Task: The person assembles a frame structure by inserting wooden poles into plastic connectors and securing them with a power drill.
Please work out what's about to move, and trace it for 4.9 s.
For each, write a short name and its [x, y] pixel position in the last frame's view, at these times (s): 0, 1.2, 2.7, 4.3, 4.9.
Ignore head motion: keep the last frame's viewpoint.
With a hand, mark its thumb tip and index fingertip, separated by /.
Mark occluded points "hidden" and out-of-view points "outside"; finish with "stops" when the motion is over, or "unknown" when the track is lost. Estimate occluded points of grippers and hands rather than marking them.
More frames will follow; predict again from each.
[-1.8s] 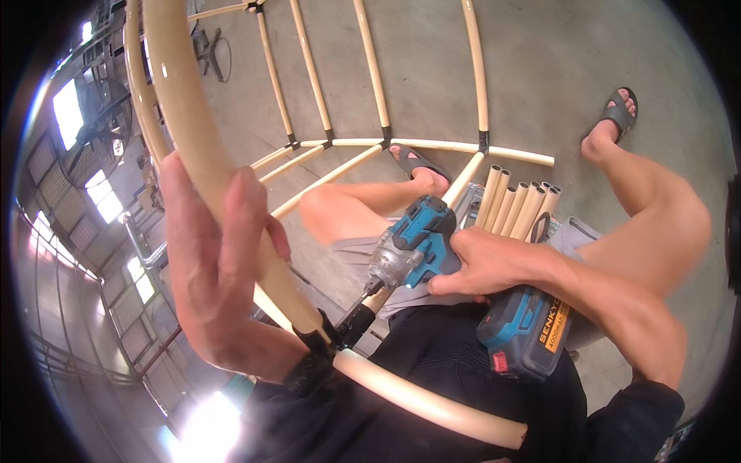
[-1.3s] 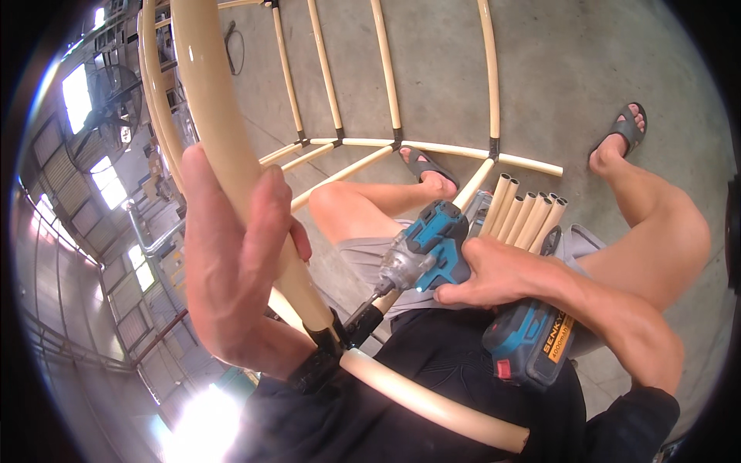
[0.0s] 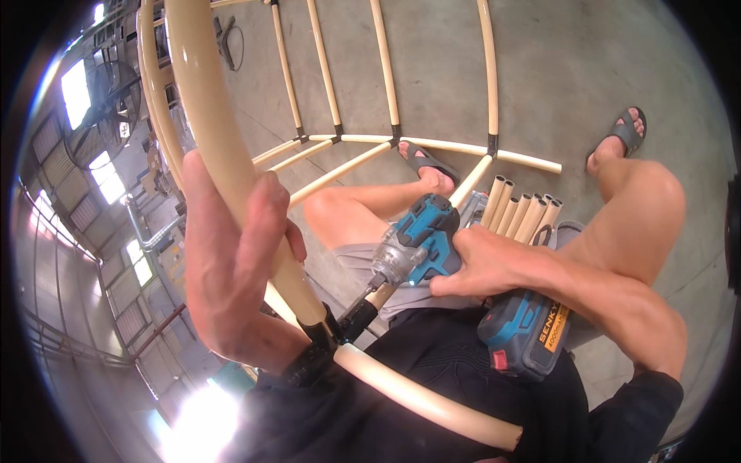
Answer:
teal and black cordless drill: [465, 272] [466, 278] [458, 287] [536, 221] [524, 243]
left hand: [271, 181]/[253, 157] [284, 261]/[303, 238] [281, 317]/[313, 288] [299, 268]/[324, 284] [365, 305]/[379, 291]
right hand: [438, 285]/[477, 282] [431, 293]/[468, 292] [424, 300]/[450, 295] [502, 225]/[503, 207] [484, 200]/[483, 227]

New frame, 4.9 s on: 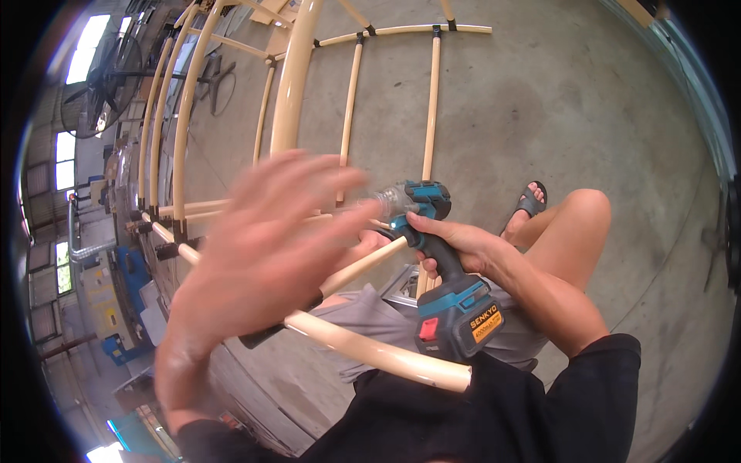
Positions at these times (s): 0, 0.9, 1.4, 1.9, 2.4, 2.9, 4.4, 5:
teal and black cordless drill: [438, 252] [437, 172] [417, 195] [376, 216] [359, 219] [359, 220] [364, 217] [366, 214]
beige pole frame with black connectors: [289, 139] [289, 139] [289, 139] [289, 139] [289, 139] [289, 139] [289, 139] [279, 192]
left hand: [332, 237]/[357, 192] [418, 255]/[394, 242] [228, 201]/[226, 169] [273, 276]/[258, 253] [279, 288]/[263, 260] [278, 299]/[264, 267] [276, 301]/[263, 263] [277, 284]/[269, 267]
right hand: [407, 217]/[406, 244] [412, 215]/[383, 192] [381, 218]/[385, 210] [350, 252]/[353, 235] [338, 256]/[337, 241] [337, 263]/[333, 255] [340, 261]/[333, 253] [335, 255]/[336, 249]

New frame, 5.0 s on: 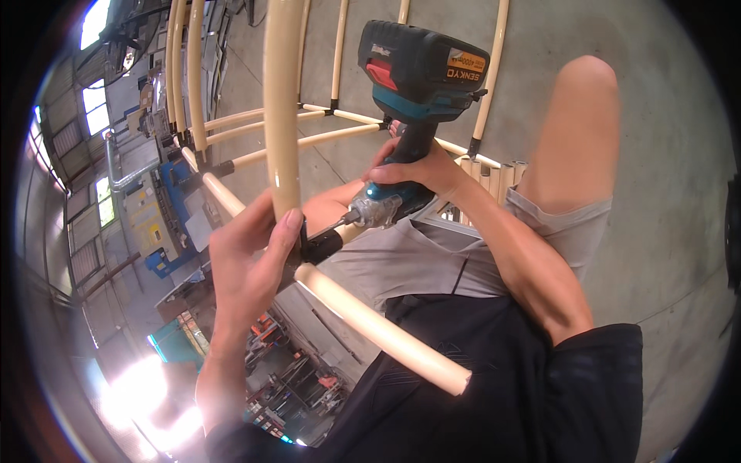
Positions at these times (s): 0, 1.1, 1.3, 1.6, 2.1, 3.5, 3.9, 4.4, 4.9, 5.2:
teal and black cordless drill: [415, 133] [541, 147] [537, 170] [519, 221] [442, 321] [352, 123] [333, 116] [308, 116] [300, 122] [300, 125]
beige pole frame with black connectors: [301, 110] [270, 54] [265, 50] [264, 48] [244, 84] stops
left hand: [295, 218]/[291, 194] [348, 186]/[365, 189] [348, 179]/[372, 172] [372, 174]/[390, 157] [156, 138]/[158, 116] [188, 111]/[196, 78] [219, 162]/[213, 129] [207, 157]/[208, 140] [203, 160]/[203, 155] [204, 167]/[202, 160]
right hand: [372, 178]/[376, 169] [511, 123]/[502, 118] [511, 147]/[512, 137] [499, 192]/[531, 193] [441, 301]/[459, 282] [322, 127]/[331, 124] [303, 134]/[310, 127] [276, 147]/[286, 134] [270, 148]/[277, 135] [265, 149]/[272, 136]

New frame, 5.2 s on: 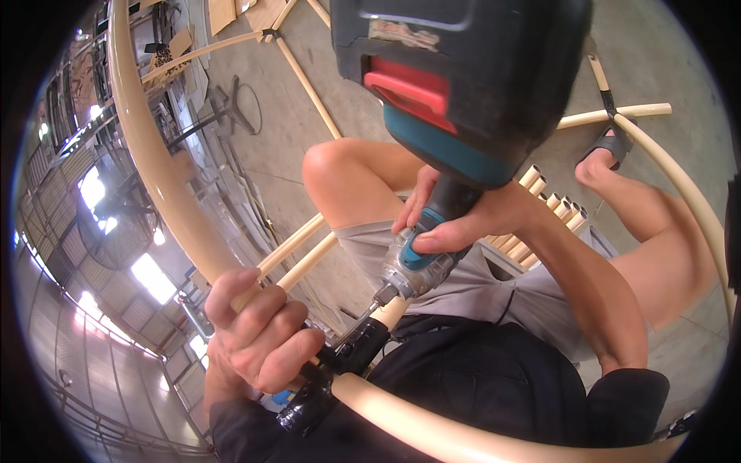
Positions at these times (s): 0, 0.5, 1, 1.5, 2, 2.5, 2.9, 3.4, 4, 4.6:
teal and black cordless drill: [457, 174] [383, 150] [407, 157] [418, 161] [429, 163] [430, 163] [430, 160] [516, 88] [618, 277] [515, 273]
beige pole frame with black connectors: [307, 133] [307, 133] [307, 133] [307, 133] [307, 133] [307, 133] [307, 133] [280, 167] [241, 262] [287, 126]
left hand: [312, 341]/[301, 334] [316, 345]/[304, 335] [317, 337]/[313, 337] [321, 339]/[318, 331] [321, 349]/[318, 329] [324, 349]/[322, 330] [326, 343]/[326, 326] [355, 329]/[366, 306] [278, 288]/[259, 288] [235, 167]/[255, 150]
right hand: [420, 251]/[408, 222] [378, 234]/[370, 216] [393, 235]/[380, 221] [401, 228]/[384, 217] [404, 229]/[388, 218] [405, 234]/[392, 220] [408, 238]/[394, 219] [488, 137]/[474, 112] [581, 249]/[600, 241] [480, 258]/[498, 249]

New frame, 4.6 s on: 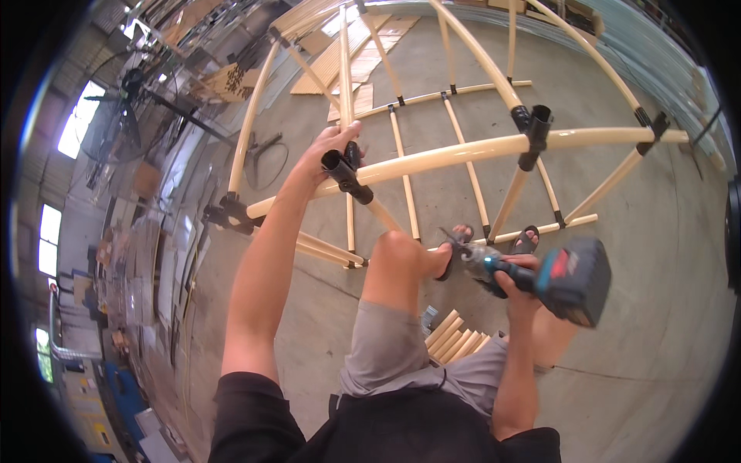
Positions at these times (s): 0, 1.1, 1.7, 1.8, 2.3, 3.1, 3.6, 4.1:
teal and black cordless drill: [527, 278] [476, 177] [446, 167] [440, 166] [423, 183] [409, 184] [410, 190] [406, 191]
beige pole frame with black connectors: [405, 133] [411, 160] stops
left hand: [362, 120]/[358, 135] [348, 125]/[346, 149] [350, 99]/[345, 115] [355, 82]/[352, 96] [351, 83]/[345, 96] [346, 86]/[338, 100] [357, 86]/[348, 103] [342, 88]/[337, 104]
right hand: [499, 271]/[513, 260] [455, 188]/[448, 193] [425, 181]/[420, 189] [420, 183]/[417, 190] [408, 205]/[408, 204] [395, 208]/[397, 201] [399, 216]/[399, 207] [402, 208]/[384, 200]

